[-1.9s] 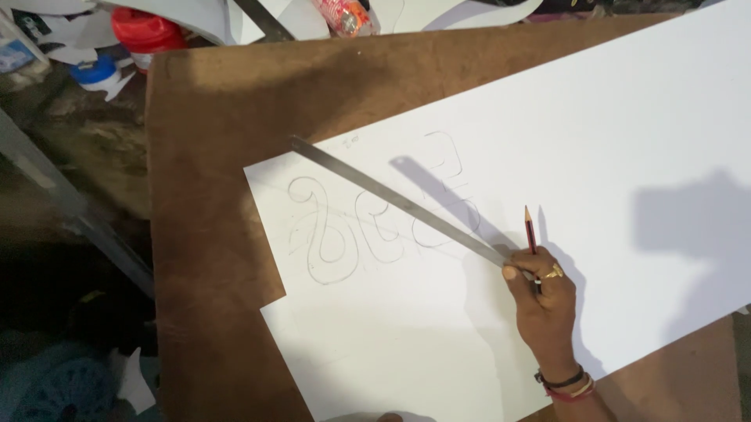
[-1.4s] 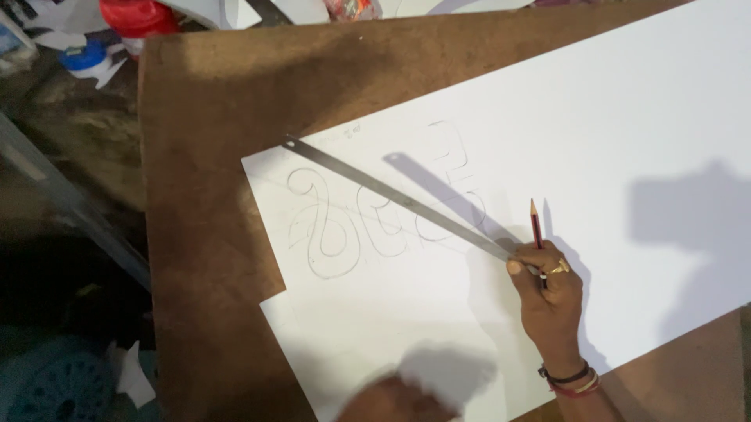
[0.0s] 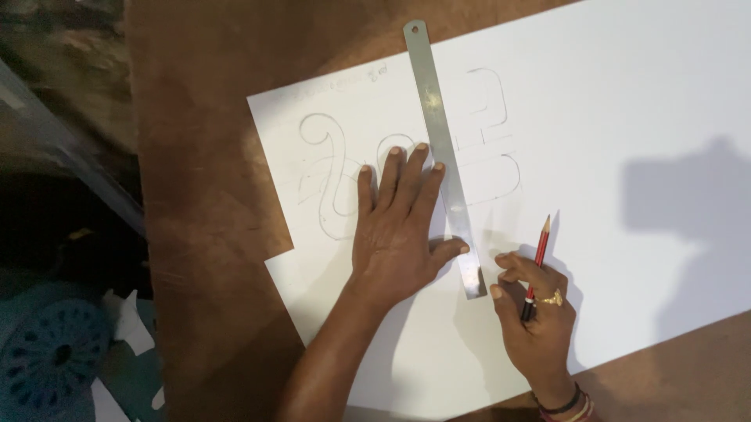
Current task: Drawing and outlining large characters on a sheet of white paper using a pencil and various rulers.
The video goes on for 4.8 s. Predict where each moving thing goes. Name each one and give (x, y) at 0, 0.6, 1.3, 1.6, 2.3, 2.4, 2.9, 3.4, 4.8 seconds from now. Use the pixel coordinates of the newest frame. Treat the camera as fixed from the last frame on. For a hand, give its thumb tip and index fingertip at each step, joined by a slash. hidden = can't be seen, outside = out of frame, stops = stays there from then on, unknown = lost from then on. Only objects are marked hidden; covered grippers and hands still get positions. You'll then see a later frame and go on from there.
steel ruler: (445, 158) (446, 160) (446, 161) (446, 163) (446, 164) (448, 161) (446, 161) (484, 142) (498, 134)
red pencil with black end: (537, 267) (548, 256) (549, 237) (526, 220) (491, 214) (492, 219) (517, 273) (588, 256) (587, 261)
left hand: (463, 251)/(436, 168) (465, 254)/(438, 170) (464, 254)/(437, 172) (463, 255)/(437, 172) (464, 254)/(436, 171) (464, 253)/(437, 171) (465, 254)/(437, 171) (498, 231)/(471, 149) (509, 226)/(486, 141)
right hand: (494, 286)/(511, 258) (535, 262)/(532, 232) (550, 241)/(540, 222) (527, 229)/(520, 205) (486, 228)/(487, 198) (485, 230)/(488, 201) (512, 281)/(514, 250) (595, 267)/(584, 244) (597, 274)/(585, 251)

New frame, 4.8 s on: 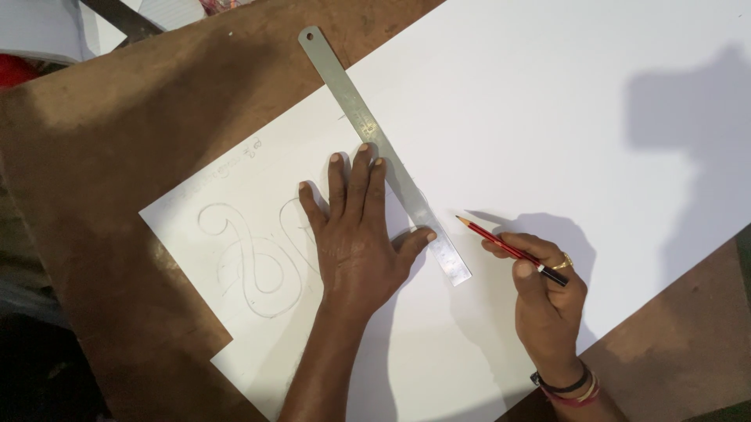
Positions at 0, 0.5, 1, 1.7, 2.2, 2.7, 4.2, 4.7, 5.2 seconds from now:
steel ruler: (386, 156) (383, 158) (381, 157) (380, 156) (383, 159) (296, 231) (340, 257) stops
red pencil with black end: (512, 250) (491, 245) (476, 253) (447, 240) (454, 229) (477, 224) (474, 175) stops
left hand: (431, 238)/(376, 166) (432, 243)/(373, 167) (433, 250)/(370, 168) (430, 246)/(370, 166) (429, 247)/(370, 167) (367, 283)/(293, 239) (328, 272)/(340, 247) stops
right hand: (522, 261)/(508, 239) (497, 253)/(488, 234) (478, 260)/(472, 242) (445, 247)/(442, 225) (449, 236)/(444, 214) (447, 263)/(452, 229) (446, 207)/(447, 182) stops

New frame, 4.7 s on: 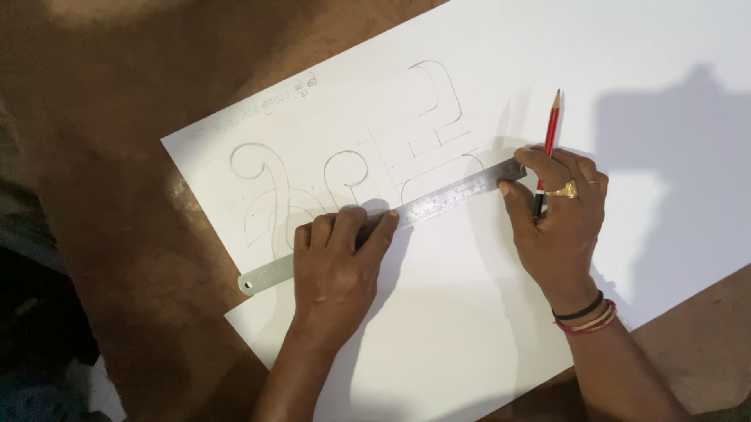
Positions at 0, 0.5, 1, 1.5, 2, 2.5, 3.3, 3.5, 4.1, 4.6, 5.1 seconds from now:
steel ruler: (385, 225) (385, 223) (327, 162) (311, 151) (312, 151) (312, 156) (295, 240) (291, 250) (295, 231) stops
red pencil with black end: (548, 154) (549, 154) (580, 179) (508, 200) (515, 225) (514, 220) (530, 227) (507, 212) (498, 209) stops
left hand: (371, 236)/(390, 212) (371, 237)/(392, 213) (323, 183)/(327, 157) (310, 169)/(309, 138) (310, 169)/(309, 138) (318, 170)/(310, 144) (295, 258)/(289, 230) (282, 267)/(272, 240) (305, 253)/(308, 236) (306, 258)/(311, 239) (307, 260)/(310, 242)
right hand: (506, 184)/(520, 155) (508, 183)/(521, 154) (531, 205)/(549, 179) (516, 206)/(503, 188) (518, 229)/(510, 216) (515, 229)/(508, 216) (534, 231)/(523, 214) (509, 217)/(504, 203) (494, 208)/(491, 198) stops

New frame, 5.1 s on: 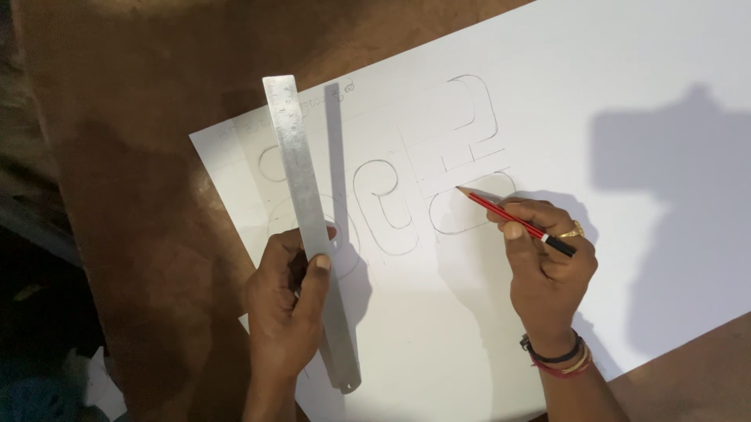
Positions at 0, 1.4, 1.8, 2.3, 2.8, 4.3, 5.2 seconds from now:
red pencil with black end: (516, 220) (517, 241) (543, 238) (517, 223) (515, 225) (516, 234) (525, 247)
right hand: (513, 222)/(509, 211) (513, 244)/(512, 231) (535, 239)/(533, 227) (515, 226)/(513, 211) (511, 226)/(510, 212) (511, 235)/(509, 222) (520, 246)/(520, 235)

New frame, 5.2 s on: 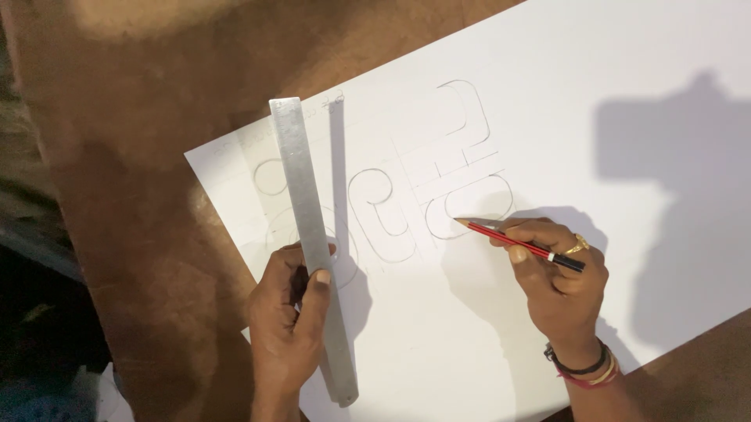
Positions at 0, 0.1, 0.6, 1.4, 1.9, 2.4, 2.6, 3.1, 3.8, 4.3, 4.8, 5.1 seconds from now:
red pencil with black end: (519, 244) (520, 244) (525, 246) (540, 229) (526, 219) (524, 221) (526, 218) (535, 220) (539, 225) (542, 228) (541, 236) (536, 243)
right hand: (514, 244)/(513, 233) (515, 245)/(514, 232) (520, 247)/(520, 234) (536, 229)/(532, 218) (522, 220)/(520, 208) (520, 222)/(517, 210) (523, 221)/(520, 209) (530, 220)/(528, 209) (536, 225)/(534, 213) (539, 230)/(538, 217) (536, 237)/(535, 225) (531, 245)/(530, 233)

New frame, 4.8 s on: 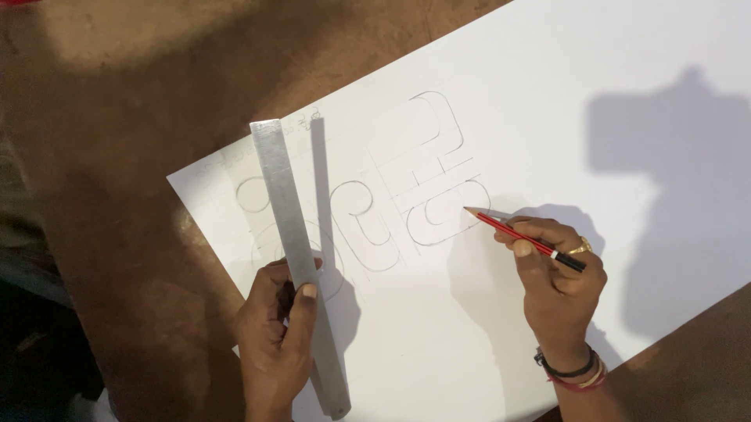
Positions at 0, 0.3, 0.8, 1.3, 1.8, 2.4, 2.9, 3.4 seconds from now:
red pencil with black end: (524, 238) (520, 245) (516, 219) (512, 219) (511, 220) (519, 222) (524, 230) (527, 239)
right hand: (520, 239)/(518, 227) (515, 247)/(514, 235) (515, 220)/(512, 210) (509, 221)/(507, 210) (506, 221)/(504, 210) (516, 223)/(513, 212) (520, 231)/(517, 220) (520, 239)/(519, 228)

